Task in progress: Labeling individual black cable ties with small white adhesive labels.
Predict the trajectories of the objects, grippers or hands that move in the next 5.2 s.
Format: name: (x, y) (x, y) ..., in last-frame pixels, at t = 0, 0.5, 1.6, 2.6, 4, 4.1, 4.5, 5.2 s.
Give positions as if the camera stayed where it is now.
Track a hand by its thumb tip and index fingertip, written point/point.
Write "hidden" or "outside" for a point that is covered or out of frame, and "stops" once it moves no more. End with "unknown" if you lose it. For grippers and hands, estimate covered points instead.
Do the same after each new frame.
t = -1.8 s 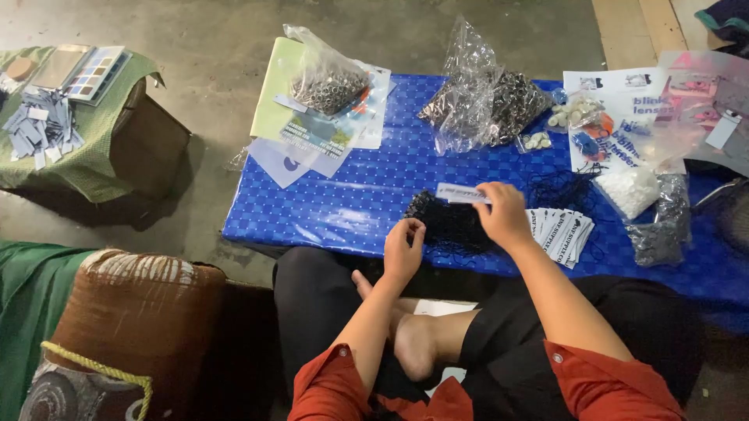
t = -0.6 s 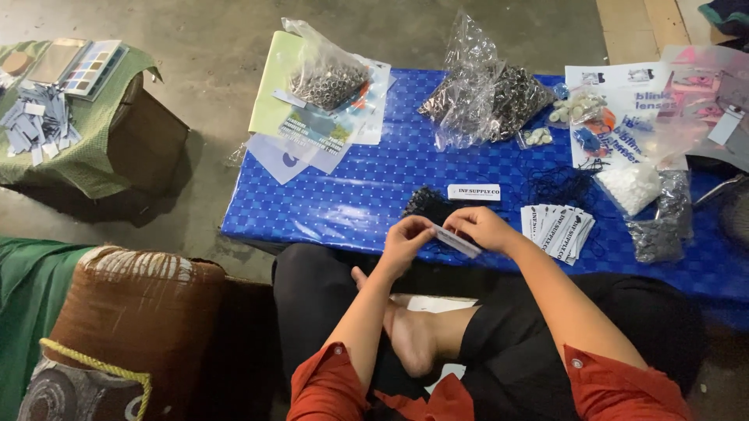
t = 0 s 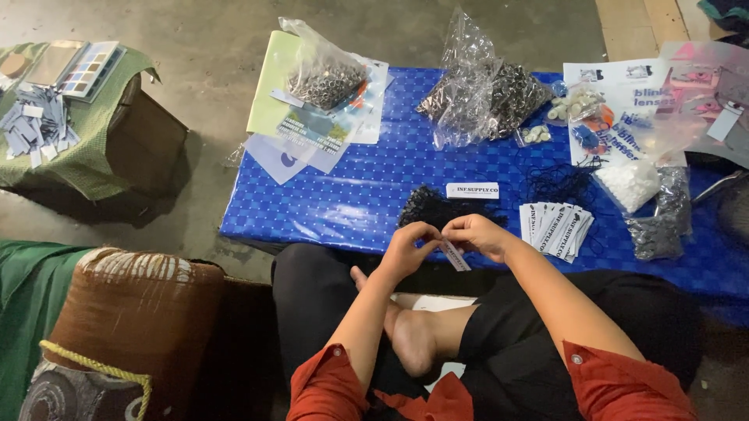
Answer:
white printed label: (454, 255) (455, 240) (504, 242) (517, 226) stops
white printed label: (472, 191) (472, 191) (472, 191) (472, 191) (472, 191) (471, 190) (441, 201) (377, 229)
thin black string tie: (442, 237) (449, 230) (526, 197) (531, 190) hidden hidden hidden hidden
left hand: (439, 243)/(440, 239) (438, 238)/(437, 234) (497, 245)/(506, 231) (510, 260)/(510, 246) (464, 253)/(469, 241) (442, 242)/(447, 232) (413, 228)/(412, 218) (371, 220)/(367, 205)
right hand: (440, 236)/(442, 240) (451, 219)/(449, 223) (561, 150)/(561, 151) (547, 157)/(544, 158) (492, 198)/(488, 185) (491, 197)/(487, 184) (455, 211)/(454, 196) (438, 230)/(438, 227)

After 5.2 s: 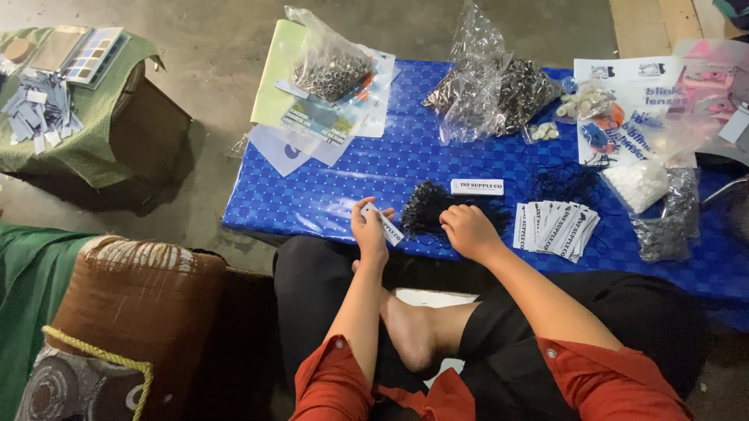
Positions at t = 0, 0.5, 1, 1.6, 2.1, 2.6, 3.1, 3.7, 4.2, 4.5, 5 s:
white printed label: (383, 225) (399, 233) (417, 231) (412, 238) (412, 245) (421, 233) (432, 224) (434, 224) (432, 226) (439, 232) (433, 231)
thin black string tie: hidden (444, 223) (442, 219) (457, 206) (462, 196) (461, 197) (442, 211) (444, 207) (445, 215) (449, 215) (480, 200)
left hand: (376, 216)/(373, 201) (405, 217)/(405, 202) (439, 226)/(440, 221) (433, 223)/(429, 216) (416, 204)/(422, 207) (422, 227)/(411, 211) (439, 223)/(434, 210) (442, 225)/(440, 212) (447, 228)/(442, 216) (453, 232)/(450, 222) (440, 227)/(440, 218)
right hand: (443, 227)/(443, 225) (446, 224)/(446, 224) (446, 215)/(442, 212) (485, 190)/(480, 190) (500, 174)/(494, 175) (464, 189)/(462, 192) (444, 208)/(443, 205) (446, 217)/(437, 202) (445, 217)/(444, 204) (453, 219)/(446, 202) (527, 168)/(534, 155)

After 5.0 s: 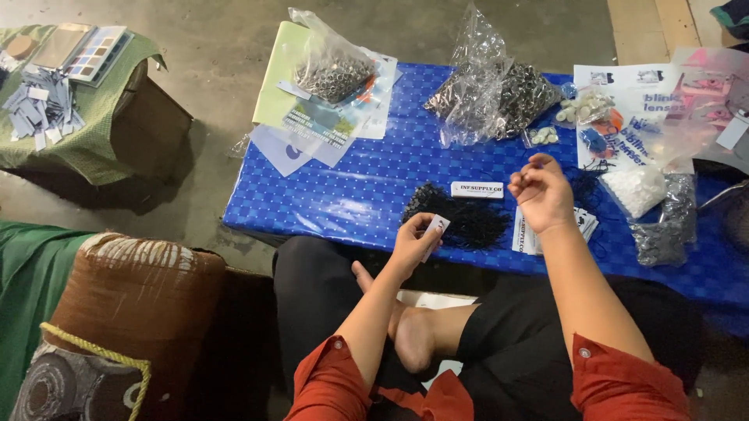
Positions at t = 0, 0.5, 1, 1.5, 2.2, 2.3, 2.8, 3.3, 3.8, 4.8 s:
white printed label: (433, 234) (489, 247) (521, 229) (516, 237) stops
white printed label: (477, 189) (477, 189) (477, 189) (477, 189) (477, 191) (474, 192) (471, 183) (370, 215) (381, 225) (421, 227)
thin black string tie: (480, 203) (523, 197) (543, 184) (546, 184) hidden hidden hidden hidden hidden hidden
thin black string tie: hidden hidden hidden hidden hidden hidden hidden hidden (429, 220) (439, 207)
left hand: (440, 229)/(440, 221) (481, 250)/(487, 246) (506, 237)/(517, 226) (512, 254)/(516, 243) (476, 267)/(486, 254) (474, 265)/(484, 253) (438, 233)/(444, 223) (361, 211)/(360, 210) (376, 216)/(376, 209) (431, 236)/(427, 209)
right hand: (527, 172)/(533, 159) (561, 158)/(566, 148) (567, 159)/(569, 148) (577, 160)/(578, 151) (491, 199)/(486, 184) (489, 200)/(485, 187) (482, 193)/(480, 179) (440, 218)/(439, 213) (428, 222)/(427, 218) (441, 204)/(438, 201)

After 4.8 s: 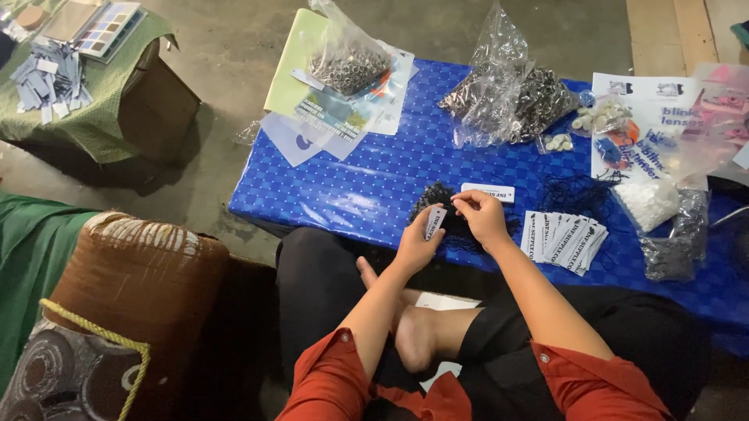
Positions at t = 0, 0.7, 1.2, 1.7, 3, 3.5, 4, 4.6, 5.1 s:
white printed label: (434, 222) (431, 223) (421, 219) (424, 221) (417, 214) (444, 233) (405, 217) (421, 218) (426, 223)
thin black string tie: (452, 203) (449, 205) (455, 206) (477, 203) (559, 178) (464, 215) (452, 213) (465, 214) (442, 221)
left hand: (442, 232)/(440, 204) (443, 227)/(439, 202) (433, 222)/(425, 198) (437, 223)/(420, 198) (416, 227)/(417, 199) (455, 221)/(457, 215) (421, 204)/(418, 204) (436, 219)/(431, 220) (446, 223)/(434, 229)
right hand: (454, 201)/(452, 198) (455, 201)/(452, 198) (485, 189)/(482, 187) (524, 182)/(520, 180) (579, 158)/(575, 157) (471, 204)/(466, 205) (477, 215)/(471, 215) (495, 216)/(491, 216) (449, 229)/(440, 216)

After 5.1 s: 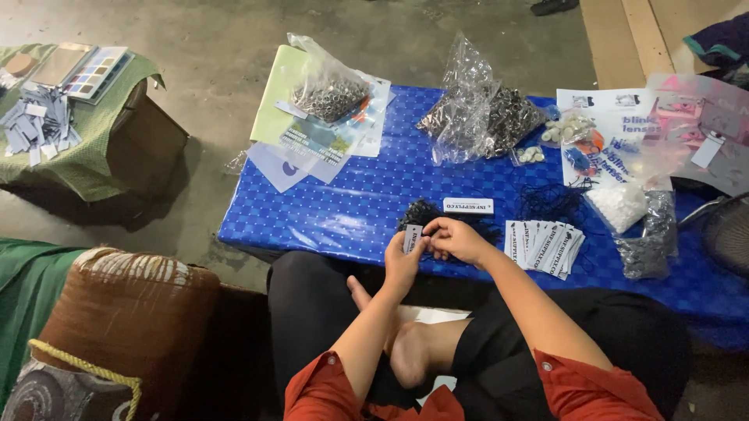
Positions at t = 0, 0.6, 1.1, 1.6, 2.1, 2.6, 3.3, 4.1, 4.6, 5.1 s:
white printed label: (411, 240) (423, 241) (426, 243) (426, 240) (428, 239) (452, 245) (512, 243) (496, 247) (508, 240) (507, 240)
thin black string tie: (426, 236) (435, 227) (433, 228) (433, 232) (458, 220) (488, 212) (528, 201) stops
left hand: (429, 238)/(419, 245) (429, 243)/(433, 241) (430, 246)/(432, 242) (428, 243)/(434, 240) (427, 242)/(434, 242) (445, 258)/(442, 238) (505, 255)/(512, 246) (490, 256)/(494, 231) (500, 253)/(507, 240) (500, 253)/(505, 238)
right hand: (433, 244)/(423, 232) (435, 229)/(435, 229) (436, 232)/(435, 231) (437, 234)/(432, 229) (479, 201)/(477, 195) (532, 171)/(534, 169) (556, 166)/(557, 166) (572, 167)/(573, 164) (555, 170)/(555, 168) (552, 170)/(552, 170)

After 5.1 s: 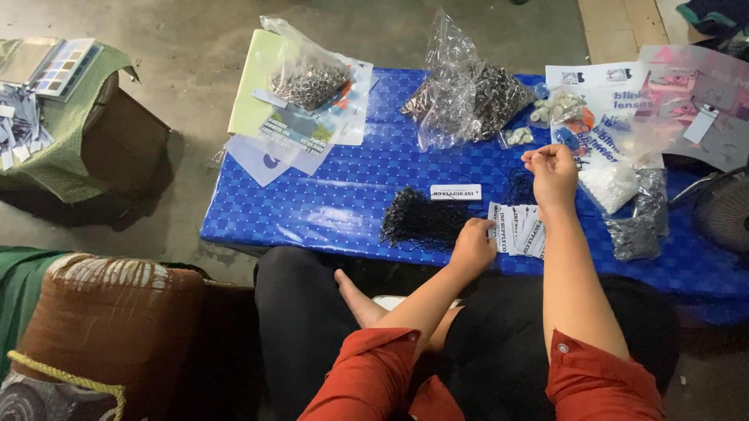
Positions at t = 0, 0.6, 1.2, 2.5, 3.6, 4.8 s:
white printed label: (455, 192) (455, 192) (455, 192) (452, 192) (465, 172) (389, 231)
left hand: (488, 240)/(493, 225) (493, 247)/(502, 231) (485, 245)/(499, 236) (429, 218)/(432, 214) (422, 202)/(426, 196) (393, 253)/(389, 244)
right hand: (538, 154)/(537, 153) (547, 156)/(549, 153) (544, 161)/(546, 159) (467, 196)/(464, 184) (478, 180)/(475, 165) (411, 242)/(410, 244)

